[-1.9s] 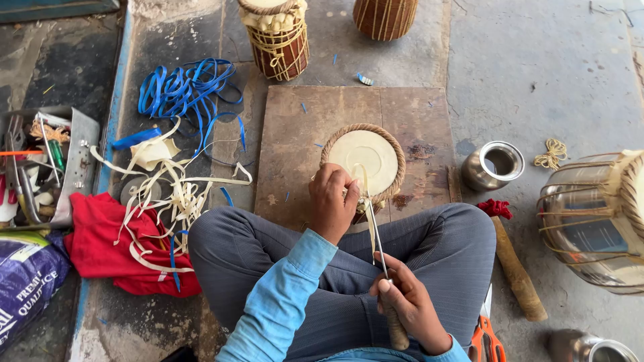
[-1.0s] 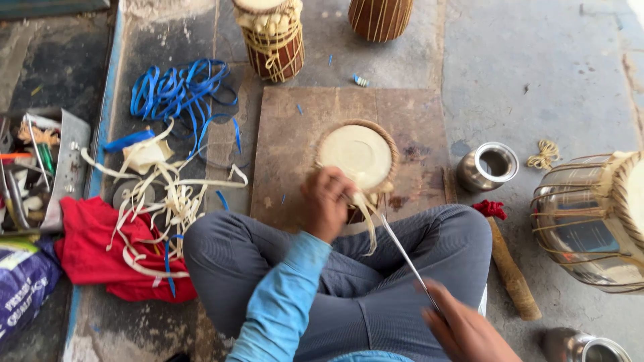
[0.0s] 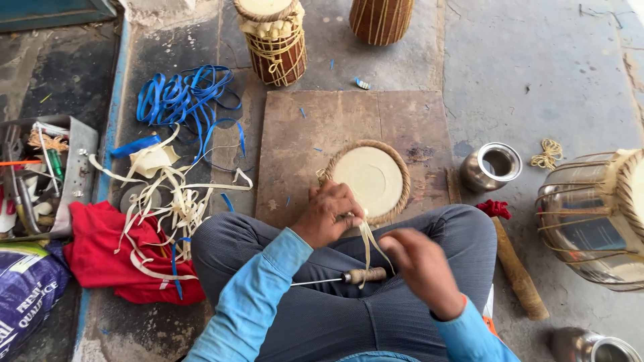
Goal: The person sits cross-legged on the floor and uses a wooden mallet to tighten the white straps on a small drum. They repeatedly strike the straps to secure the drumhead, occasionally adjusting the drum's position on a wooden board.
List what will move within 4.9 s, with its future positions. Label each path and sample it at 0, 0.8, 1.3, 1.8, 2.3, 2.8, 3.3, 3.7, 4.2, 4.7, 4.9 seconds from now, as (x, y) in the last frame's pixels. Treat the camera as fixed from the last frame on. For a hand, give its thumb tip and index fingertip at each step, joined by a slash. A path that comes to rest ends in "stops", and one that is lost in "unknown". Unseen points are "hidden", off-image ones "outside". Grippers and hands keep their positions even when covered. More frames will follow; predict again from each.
small red wooden drum with braided rim and white straps: (367, 184) (374, 211) (375, 214) (375, 212) (369, 181) (354, 165) (351, 166) (336, 161) (345, 156) stops
long metal awl with wooden handle: (344, 278) (344, 278) (344, 278) (344, 278) (344, 278) (344, 278) (344, 273) (378, 257) (402, 201) stops
left hand: (361, 225)/(360, 218) (385, 192)/(379, 165) (383, 174)/(371, 171) (382, 171)/(369, 168) (361, 141)/(356, 139) (361, 209)/(363, 196) (363, 194)/(360, 192) (332, 123)/(330, 122) (353, 137)/(347, 129) (368, 149)/(353, 130) (367, 147)/(352, 130)
right hand: (387, 242)/(386, 241) (370, 289)/(365, 290) (383, 260)/(373, 273) (387, 262)/(376, 278) (386, 238)/(368, 239) (381, 233)/(369, 238) (358, 280)/(351, 264) (374, 266)/(369, 252) (407, 224)/(411, 198) (411, 231)/(418, 202) (410, 229)/(417, 199)

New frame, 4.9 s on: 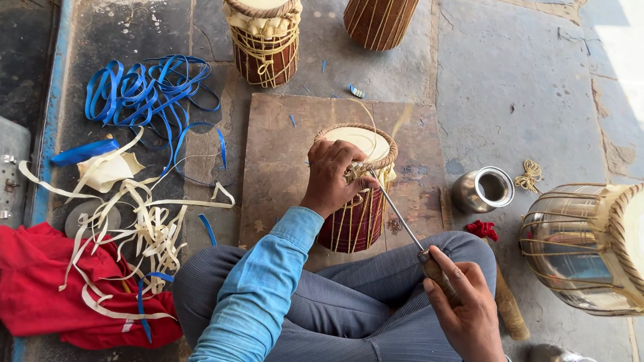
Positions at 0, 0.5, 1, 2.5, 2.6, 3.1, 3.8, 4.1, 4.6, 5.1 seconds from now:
small red wooden drum with braided rim and white straps: (355, 191) (356, 192) (355, 185) (363, 207) (365, 211) (367, 221) (365, 218) (360, 214) (362, 214) (356, 207)
long metal awl with wooden handle: (421, 249) (431, 237) (432, 232) (378, 270) (382, 279) (382, 279) (382, 279) (382, 279) (382, 279) (374, 266)
left hand: (380, 184)/(361, 160) (386, 182)/(356, 156) (387, 183)/(356, 157) (377, 210)/(381, 210) (381, 231)/(390, 229) (385, 240)/(393, 241) (389, 240)/(380, 223) (383, 223)/(366, 220) (387, 226)/(371, 225) (374, 195)/(367, 192)
right hand: (426, 284)/(434, 249) (440, 260)/(441, 233) (450, 252)/(449, 222) (383, 278)/(388, 257) (409, 257)/(390, 255) (397, 265)/(386, 261) (393, 238)/(389, 211) (407, 247)/(416, 222) (405, 267)/(403, 254) (369, 262)/(358, 253)

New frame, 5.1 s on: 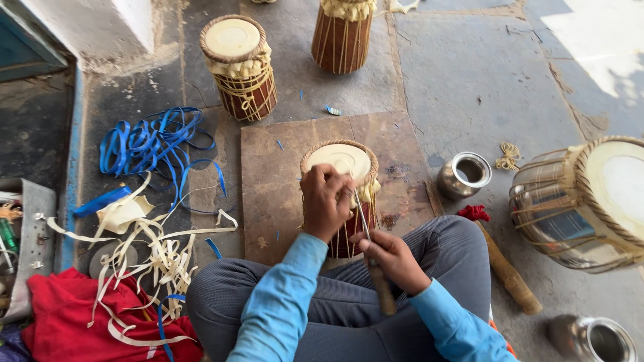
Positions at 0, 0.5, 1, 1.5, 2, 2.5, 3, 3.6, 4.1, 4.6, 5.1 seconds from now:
small red wooden drum with braided rim and white straps: (341, 196) (340, 187) (352, 199) (354, 196) (357, 189) (359, 199) (362, 200) (352, 195) stops
long metal awl with wooden handle: (370, 249) (358, 311) (359, 310) (359, 310) (359, 310) (359, 310) (354, 299) (457, 262) (450, 272) (448, 275) (450, 269)
left hand: (355, 183)/(348, 182) (341, 166)/(340, 163) (367, 213)/(357, 205) (367, 209)/(359, 194) (360, 152)/(352, 163) (365, 155)/(354, 169) (380, 208)/(374, 190) (366, 197)/(361, 198) (370, 198)/(366, 200) (370, 199)/(367, 200) (375, 215)/(370, 200)
right hand: (363, 244)/(353, 239) (367, 319)/(355, 312) (369, 227)/(371, 219) (388, 265)/(392, 262) (383, 200)/(377, 205) (358, 217)/(363, 221) (365, 309)/(361, 293) (469, 295)/(469, 266) (459, 306)/(457, 265) (460, 306)/(457, 268) (464, 296)/(452, 262)

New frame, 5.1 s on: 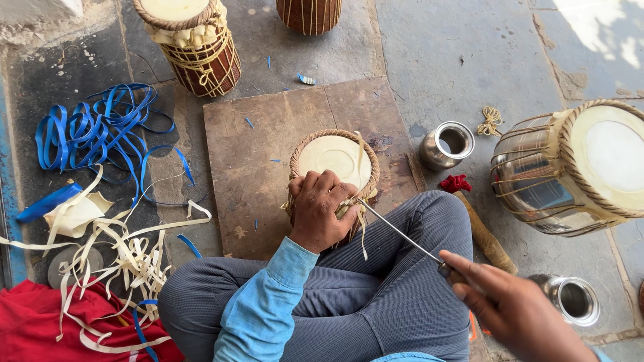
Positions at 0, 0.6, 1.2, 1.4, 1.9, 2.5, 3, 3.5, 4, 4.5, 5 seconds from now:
small red wooden drum with braided rim and white straps: (333, 182) (329, 182) (324, 191) (321, 192) (332, 191) (336, 193) (331, 190) (332, 185) (332, 181) (315, 170) (334, 192)
long metal awl with wooden handle: (441, 264) (430, 252) (359, 248) (355, 236) (366, 252) (366, 252) (366, 252) (366, 252) (366, 252) (349, 291) (336, 293)
left hand: (360, 208)/(354, 193) (354, 205)/(350, 191) (344, 193)/(344, 187) (337, 194)/(343, 182) (344, 201)/(355, 190) (350, 203)/(342, 194) (349, 192)/(337, 191) (353, 196)/(343, 196) (359, 203)/(344, 199) (303, 127)/(299, 127) (346, 210)/(328, 191)
right hand: (455, 292)/(442, 255) (455, 260)/(427, 242) (350, 277)/(345, 240) (349, 252)/(355, 221) (359, 227)/(356, 231) (362, 201)/(353, 176) (374, 190)/(370, 166) (364, 196)/(361, 182) (366, 205)/(376, 194) (363, 307)/(356, 290) (375, 279)/(363, 268)

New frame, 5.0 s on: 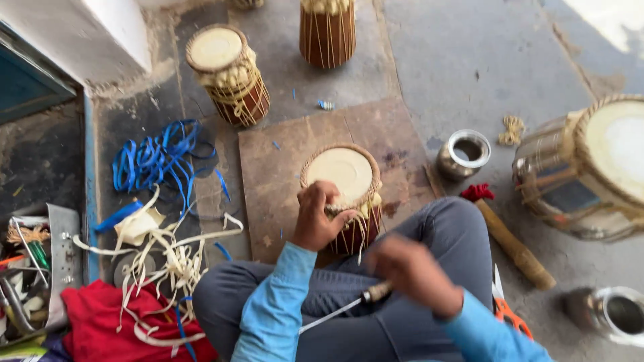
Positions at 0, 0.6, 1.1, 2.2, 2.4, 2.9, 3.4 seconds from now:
long metal awl with wooden handle: (360, 300) (360, 300) (360, 300) (350, 294) (384, 265) (473, 173) (377, 181)
left hand: (355, 211)/(337, 195) (355, 211)/(355, 200) (356, 210)/(355, 204) (348, 198)/(344, 188) (349, 202)/(346, 190) (355, 205)/(350, 180) (350, 207)/(342, 174)
right hand: (386, 275)/(374, 265) (376, 257)/(385, 255) (355, 228)/(360, 224) (361, 303)/(361, 289) (381, 281)/(378, 269) (445, 167)/(439, 187) (351, 178)/(355, 178)

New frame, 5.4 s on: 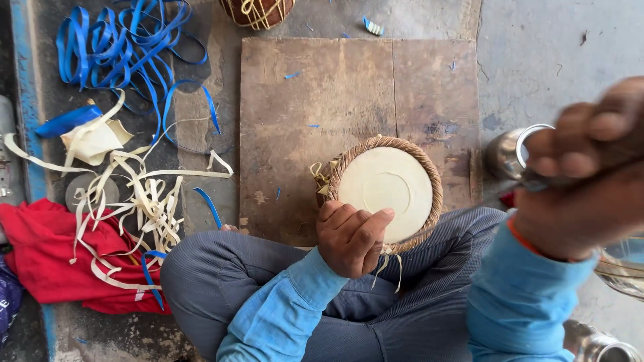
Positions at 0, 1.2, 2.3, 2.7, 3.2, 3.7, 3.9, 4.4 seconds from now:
small red wooden drum with braided rim and white straps: (380, 194) (370, 186) (376, 183) (371, 176) (378, 182) (389, 197) (390, 204) (386, 200)
long metal awl with wooden handle: hidden hidden (442, 199) (423, 179) (423, 209) (409, 219) stops
left hand: (382, 226)/(389, 207) (383, 212)/(385, 201) (390, 214)/(395, 200) (395, 209)/(391, 204) (393, 209)/(394, 205) (386, 212)/(387, 205) (384, 211)/(387, 202) (360, 263)/(362, 265)

